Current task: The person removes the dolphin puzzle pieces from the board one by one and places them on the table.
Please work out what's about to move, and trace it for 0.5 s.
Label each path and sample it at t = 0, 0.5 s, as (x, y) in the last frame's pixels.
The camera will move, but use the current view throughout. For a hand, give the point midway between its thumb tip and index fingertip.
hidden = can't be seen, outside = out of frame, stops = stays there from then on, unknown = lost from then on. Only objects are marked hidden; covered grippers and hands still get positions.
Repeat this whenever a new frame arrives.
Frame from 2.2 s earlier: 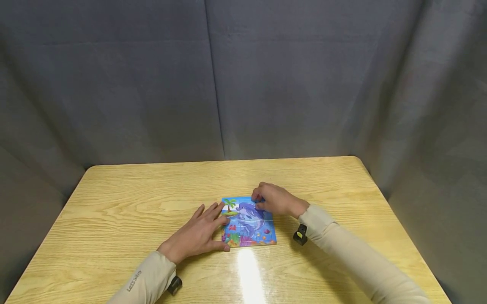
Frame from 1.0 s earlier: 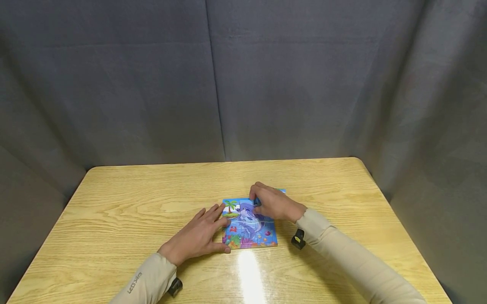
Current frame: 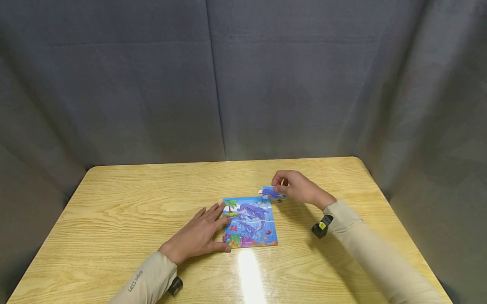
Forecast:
dolphin head edge puzzle piece: (269, 193) (295, 192)
right hand: (274, 187) (297, 186)

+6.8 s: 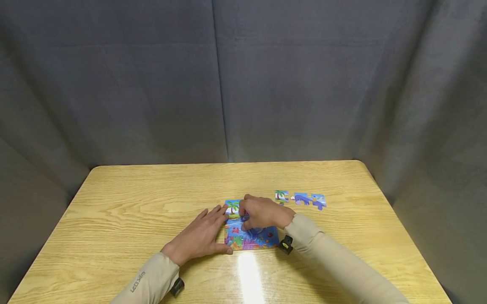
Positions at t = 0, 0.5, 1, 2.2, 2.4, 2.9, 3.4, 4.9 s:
blue wave edge puzzle piece: (234, 223) (235, 222) (235, 221) (265, 202) (275, 206) (286, 215) (286, 218) hidden
right hand: (243, 219) (243, 218) (239, 220) (266, 199) (276, 203) (286, 209) (282, 209) (254, 218)

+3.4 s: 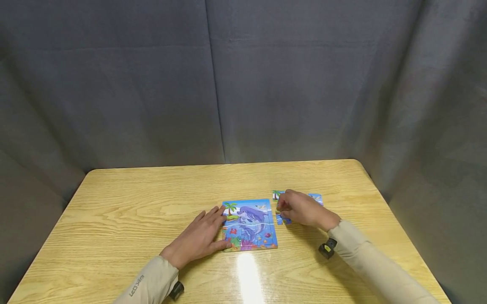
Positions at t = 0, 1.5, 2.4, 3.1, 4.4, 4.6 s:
dolphin body center puzzle piece: (248, 223) (248, 221) (270, 215) (299, 216) stops
right hand: (279, 209) (252, 218) (272, 204) (301, 205) (296, 206) (289, 206)

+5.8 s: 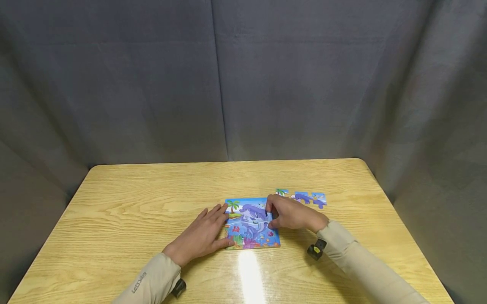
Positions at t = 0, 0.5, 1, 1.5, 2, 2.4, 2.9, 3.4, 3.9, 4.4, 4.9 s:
blue and purple edge puzzle piece: (266, 220) (263, 220) (282, 205) (314, 210) (322, 215) stops
right hand: (268, 216) (268, 222) (284, 202) (312, 204) (319, 209) (320, 208) (312, 206) (288, 206) (259, 222) (240, 230) (240, 235)

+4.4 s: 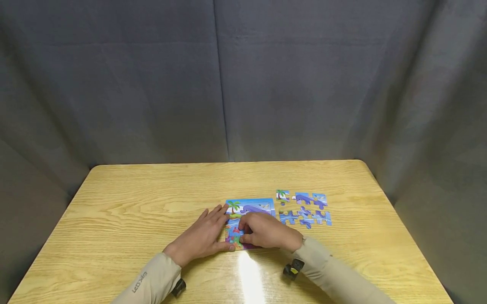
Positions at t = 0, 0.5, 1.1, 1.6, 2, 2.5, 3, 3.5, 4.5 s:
crab and coral corner puzzle piece: (236, 236) (235, 236) (237, 235) (250, 232) (279, 232) (293, 238) (290, 238) (289, 238) hidden
right hand: (241, 231) (240, 236) (241, 227) (254, 222) (280, 222) (293, 227) (291, 229) (289, 226) (256, 233)

